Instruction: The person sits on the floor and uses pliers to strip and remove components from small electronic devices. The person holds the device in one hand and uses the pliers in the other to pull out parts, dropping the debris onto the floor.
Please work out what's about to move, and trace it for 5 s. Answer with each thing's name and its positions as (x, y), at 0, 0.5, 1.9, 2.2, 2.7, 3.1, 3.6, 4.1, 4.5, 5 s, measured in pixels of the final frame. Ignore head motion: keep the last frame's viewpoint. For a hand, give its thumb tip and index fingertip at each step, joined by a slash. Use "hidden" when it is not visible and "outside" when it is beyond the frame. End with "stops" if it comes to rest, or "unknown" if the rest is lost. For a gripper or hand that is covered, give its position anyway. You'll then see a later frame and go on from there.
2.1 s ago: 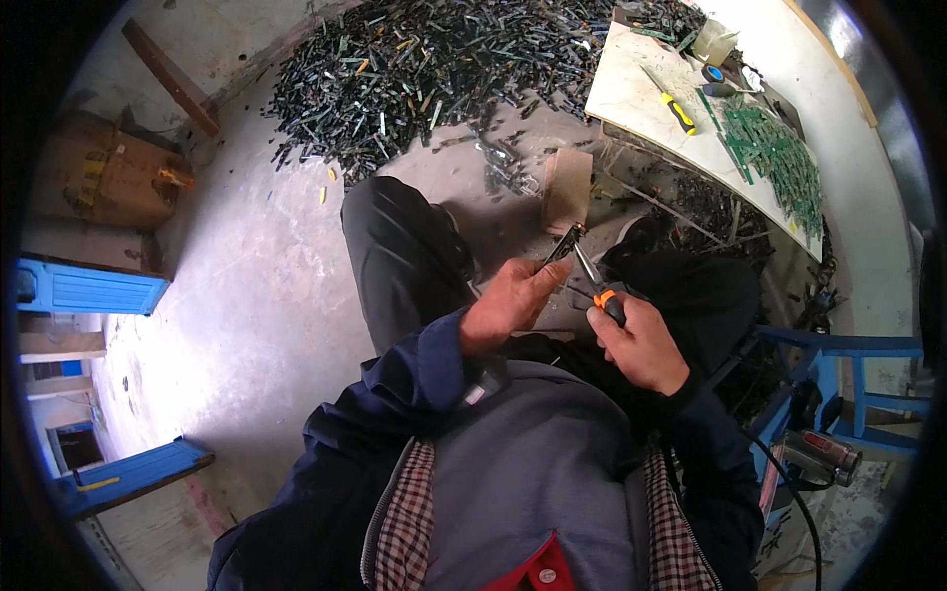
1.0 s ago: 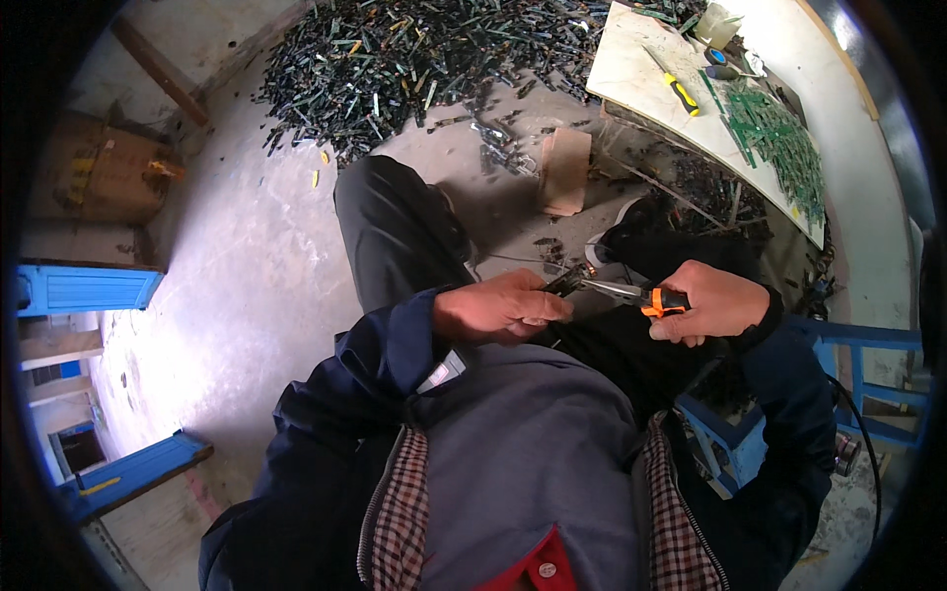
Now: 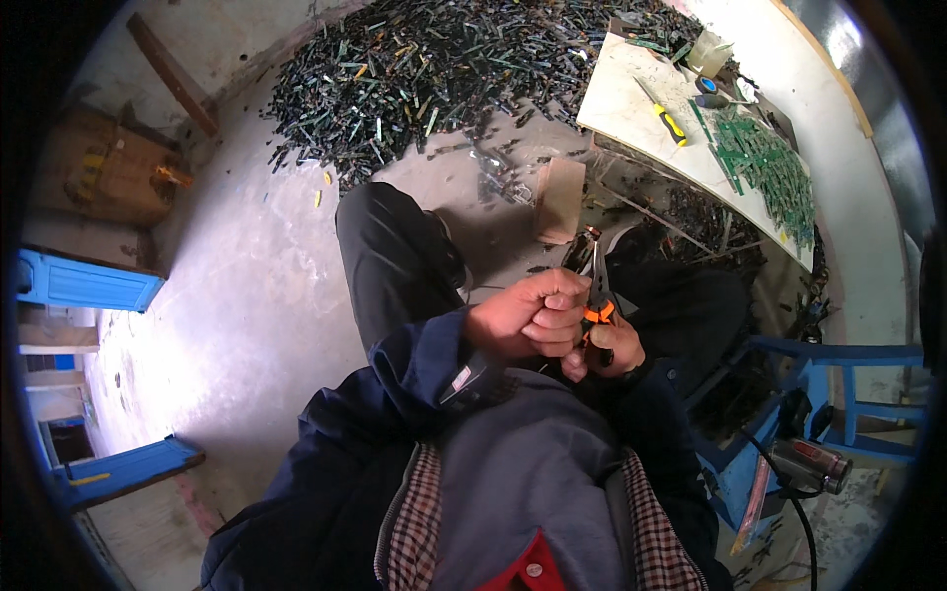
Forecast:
small black electronic strip with wires: (580, 256) (571, 256) (549, 262) (546, 263) (551, 266) (558, 266) (565, 277) (548, 263) stops
left hand: (581, 284)/(548, 305) (579, 284)/(555, 309) (561, 285)/(536, 313) (561, 285)/(539, 315) (564, 286)/(550, 321) (567, 295)/(563, 312) (571, 304)/(540, 323) (555, 291)/(533, 312) (554, 292)/(533, 312) (562, 295)/(534, 315)
right hand: (603, 331)/(573, 336) (610, 329)/(577, 341) (598, 322)/(614, 283) (596, 323)/(613, 286) (595, 325)/(612, 299) (598, 321)/(614, 309) (593, 347)/(586, 357) (589, 318)/(598, 317) (595, 326)/(598, 321) (604, 332)/(587, 321)

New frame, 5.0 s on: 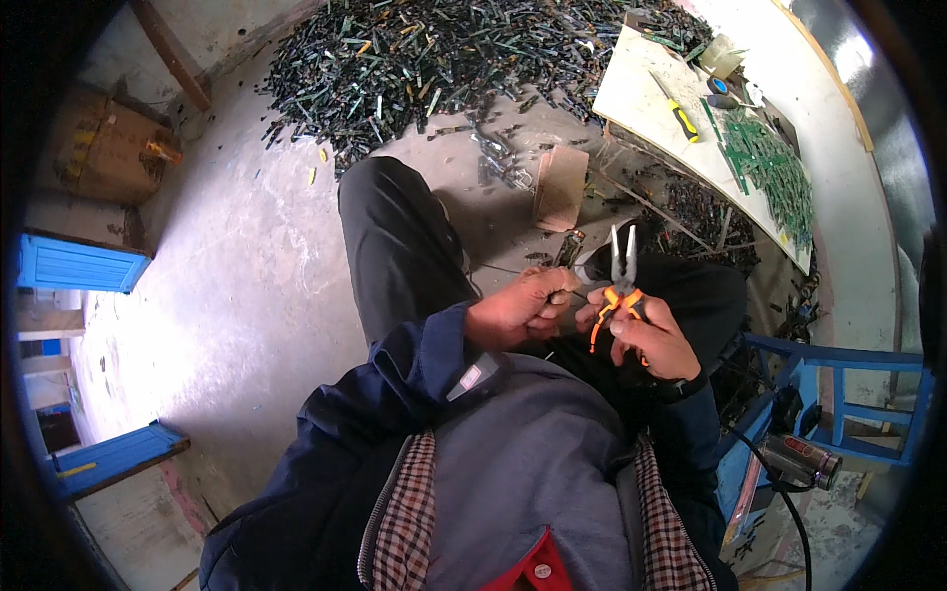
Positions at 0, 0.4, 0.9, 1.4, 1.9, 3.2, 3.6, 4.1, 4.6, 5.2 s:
orange-handled needle-nose pliers: (621, 295) (598, 315) (599, 311) (601, 311) (606, 311) (603, 320) (602, 317) stops
left hand: (575, 280)/(547, 300) (573, 282)/(549, 301) (570, 288)/(553, 309) (569, 290)/(551, 308) (570, 296)/(555, 317) (576, 292)/(558, 310) (575, 292)/(559, 318) (572, 290)/(564, 317) (574, 283)/(576, 301) (565, 307)/(563, 306)
right hand: (617, 319)/(598, 308) (604, 342)/(573, 337) (604, 337)/(575, 336) (601, 336)/(581, 334) (607, 333)/(590, 332) (608, 340)/(581, 345) (608, 338)/(577, 346) (604, 328)/(568, 342) (600, 321)/(568, 340) (589, 336)/(588, 340)

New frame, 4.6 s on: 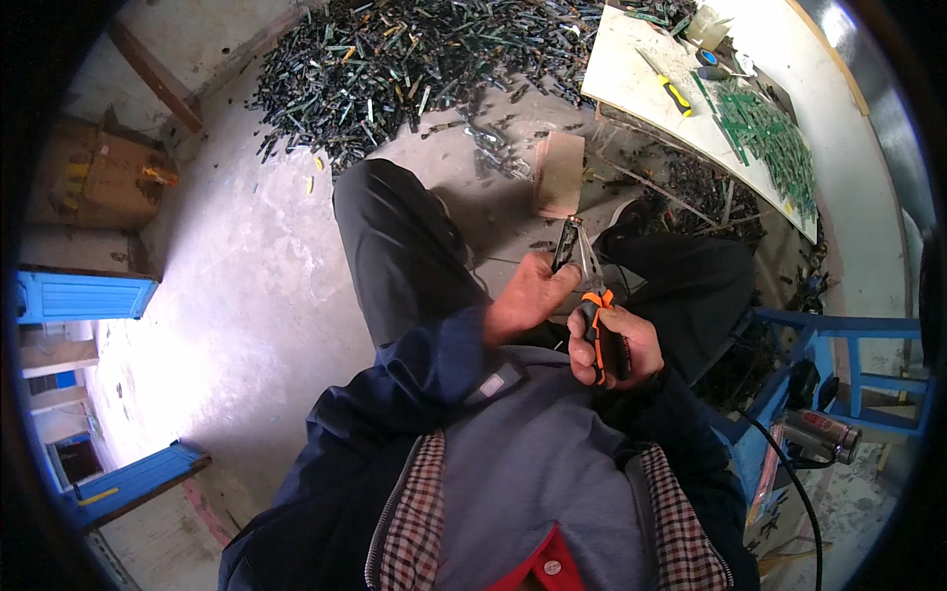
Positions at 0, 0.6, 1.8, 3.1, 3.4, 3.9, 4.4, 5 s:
orange-handled needle-nose pliers: (598, 295) (602, 298) (598, 287) (607, 277) (616, 258) (626, 252) (616, 281) (590, 302)
left hand: (577, 269)/(580, 287) (570, 295)/(568, 293) (571, 269)/(559, 292) (581, 266)/(563, 283) (569, 269)/(556, 294) (562, 289)/(531, 303) (560, 272)/(536, 294) (564, 275)/(543, 299)
right hand: (605, 306)/(574, 328) (596, 322)/(596, 326) (591, 309)/(605, 291) (599, 296)/(614, 278) (618, 280)/(629, 257) (637, 270)/(639, 242) (610, 303)/(591, 308) (600, 325)/(566, 340)

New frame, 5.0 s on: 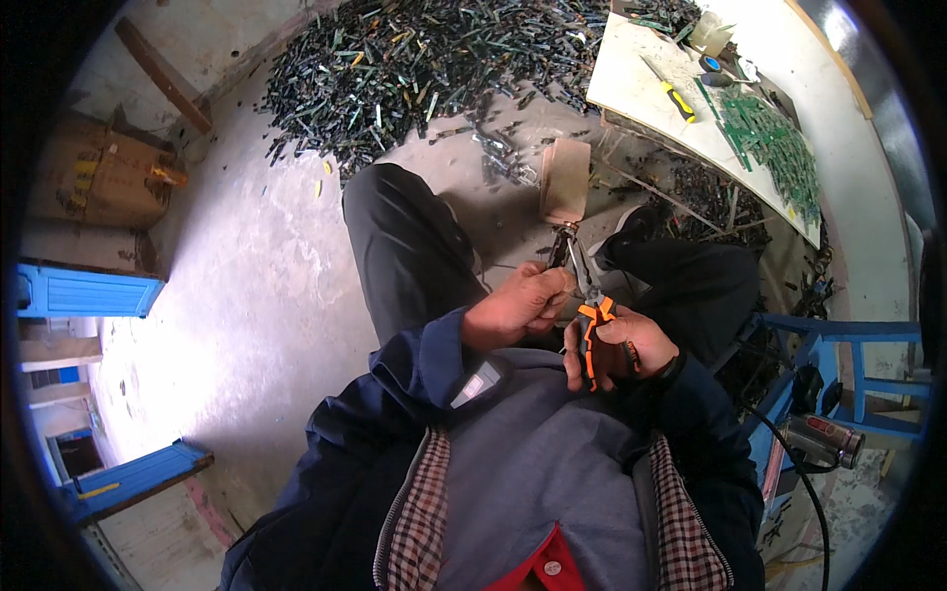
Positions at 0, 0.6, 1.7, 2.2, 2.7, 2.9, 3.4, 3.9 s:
orange-handled needle-nose pliers: (595, 304) (594, 307) (606, 298) (613, 272) (609, 297) (606, 298) (595, 299) (597, 297)
left hand: (570, 278)/(549, 301) (570, 283)/(554, 309) (573, 283)/(556, 303) (569, 276)/(543, 289) (569, 275)/(547, 293) (569, 278)/(549, 300) (569, 284)/(551, 302) (560, 310)/(550, 308)
right hand: (604, 327)/(571, 342) (602, 324)/(568, 344) (596, 317)/(597, 331) (611, 288)/(627, 276) (607, 307)/(595, 329) (604, 308)/(590, 333) (598, 303)/(580, 336) (595, 306)/(581, 334)

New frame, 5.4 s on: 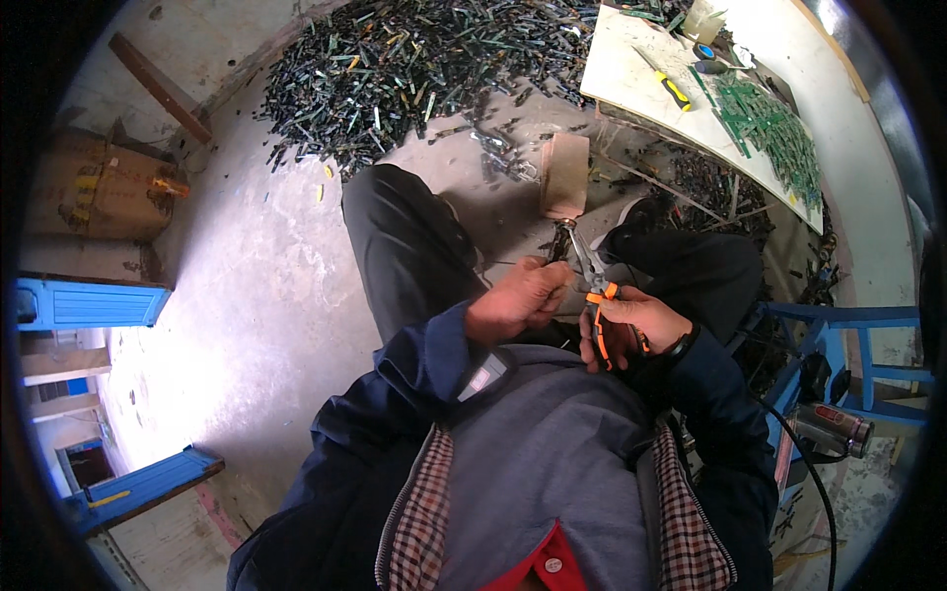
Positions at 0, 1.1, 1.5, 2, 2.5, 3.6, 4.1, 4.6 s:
small black electronic strip with wires: (559, 244) (560, 252) (549, 264) (559, 248) (559, 250) (548, 247) (559, 252) (563, 253)
left hand: (570, 271)/(549, 292) (566, 295)/(560, 300) (556, 302)/(544, 306) (566, 281)/(543, 299) (568, 281)/(548, 299) (558, 278)/(532, 296) (567, 283)/(544, 301) (570, 285)/(552, 303)
right hand: (603, 300)/(589, 329) (594, 311)/(587, 334) (608, 303)/(624, 292) (598, 313)/(584, 333) (595, 308)/(578, 335) (598, 307)/(610, 301) (600, 316)/(586, 340) (599, 316)/(579, 347)

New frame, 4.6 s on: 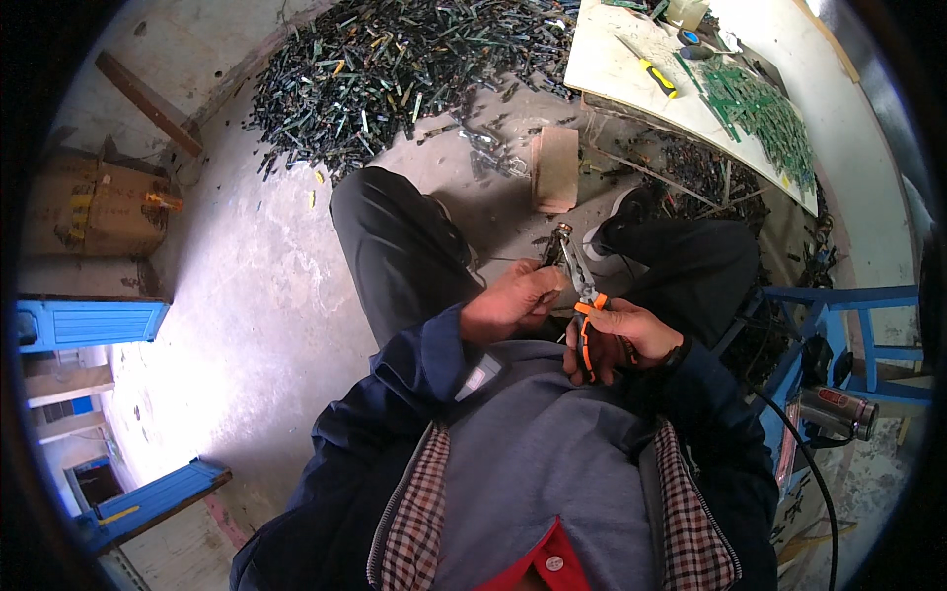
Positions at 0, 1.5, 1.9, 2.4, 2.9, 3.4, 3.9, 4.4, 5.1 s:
orange-handled needle-nose pliers: (589, 300) (593, 286) (608, 287) (615, 278) (616, 269) (617, 262) (616, 257) (608, 279) (597, 291)
left hand: (562, 278)/(545, 298) (547, 314)/(539, 304) (549, 284)/(528, 297) (557, 281)/(538, 299) (551, 278)/(537, 297) (552, 275)/(530, 285) (560, 279)/(538, 286) (564, 277)/(546, 292) (562, 289)/(546, 301)
right hand: (592, 309)/(574, 341) (591, 301)/(612, 300) (597, 311)/(603, 312) (624, 301)/(633, 286) (630, 290)/(639, 275) (636, 278)/(645, 269) (625, 270)/(642, 268) (608, 296)/(605, 316) (597, 307)/(585, 330)

